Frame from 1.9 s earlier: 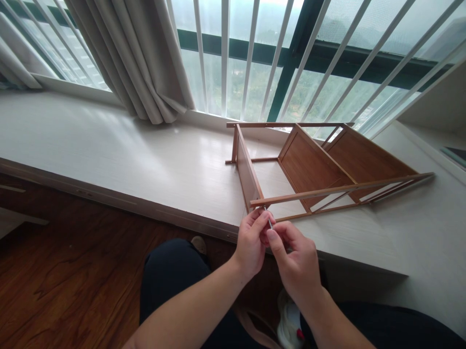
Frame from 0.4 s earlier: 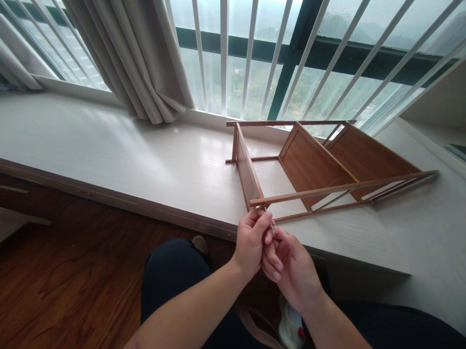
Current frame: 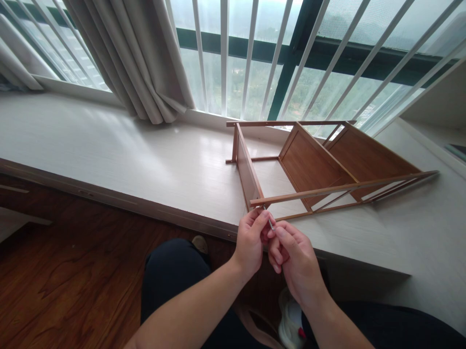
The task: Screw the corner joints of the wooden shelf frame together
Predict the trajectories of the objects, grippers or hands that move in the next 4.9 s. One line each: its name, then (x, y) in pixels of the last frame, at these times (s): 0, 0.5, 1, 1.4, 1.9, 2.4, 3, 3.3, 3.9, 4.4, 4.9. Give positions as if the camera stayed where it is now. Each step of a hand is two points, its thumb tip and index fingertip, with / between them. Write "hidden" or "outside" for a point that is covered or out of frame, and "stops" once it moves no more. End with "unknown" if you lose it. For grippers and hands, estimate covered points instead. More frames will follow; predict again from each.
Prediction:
right hand: (277, 226)/(271, 239) (267, 232)/(266, 236) (276, 225)/(269, 238) (274, 225)/(271, 238) (281, 224)/(272, 237) (271, 230)/(268, 238) (269, 228)/(267, 235) (276, 221)/(267, 234) (277, 223)/(268, 238) (272, 229)/(267, 238) (271, 226)/(266, 238)

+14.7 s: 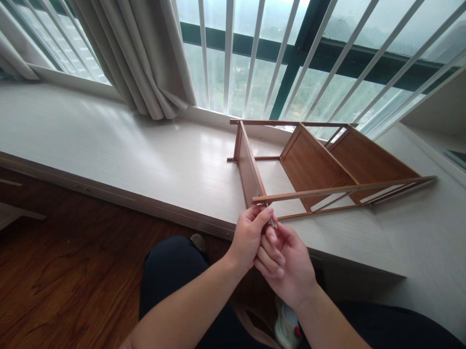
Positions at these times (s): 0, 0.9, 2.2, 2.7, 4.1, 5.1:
metal hex key: (272, 222) (271, 219) (272, 220) (272, 220) (267, 210) (272, 208)
left hand: (272, 207)/(274, 221) (270, 207)/(275, 221) (271, 205)/(274, 220) (272, 204)/(274, 219) (268, 204)/(272, 215) (240, 199)/(246, 216)
right hand: (274, 223)/(275, 242) (278, 224)/(267, 239) (278, 218)/(266, 238) (276, 219)/(271, 237) (269, 209)/(266, 232) (277, 219)/(277, 242)

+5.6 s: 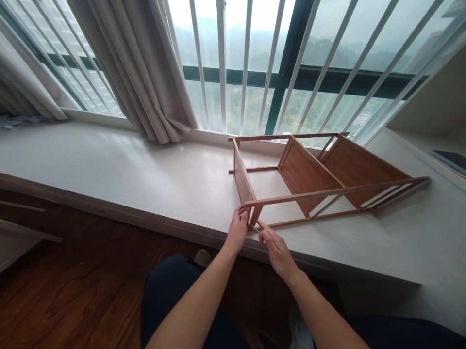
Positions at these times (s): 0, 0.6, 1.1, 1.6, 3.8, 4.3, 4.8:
wooden shelf frame: (309, 178) (310, 178) (313, 179) (319, 177) stops
metal hex key: (258, 229) (259, 226) (270, 225) (351, 259) hidden hidden hidden
small dark screw: hidden hidden hidden outside outside outside (423, 253)
left hand: (245, 209)/(245, 206) (244, 211)/(243, 206) (243, 213)/(243, 209) (230, 223)/(227, 222) unknown
right hand: (264, 230)/(260, 245) (265, 216)/(262, 229) (278, 226)/(266, 228) (348, 259)/(344, 272) outside outside unknown

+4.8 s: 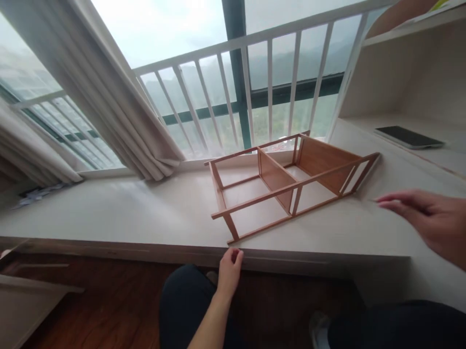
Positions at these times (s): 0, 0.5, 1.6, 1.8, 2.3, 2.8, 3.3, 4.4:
small dark screw: (375, 226) (272, 281) (257, 281) (256, 278) (244, 271) (242, 267) (242, 263) (241, 263)
left hand: (242, 251)/(242, 257) (227, 245)/(229, 245) (234, 250)/(242, 255) (235, 252)/(242, 256) (238, 255)/(241, 257) stops

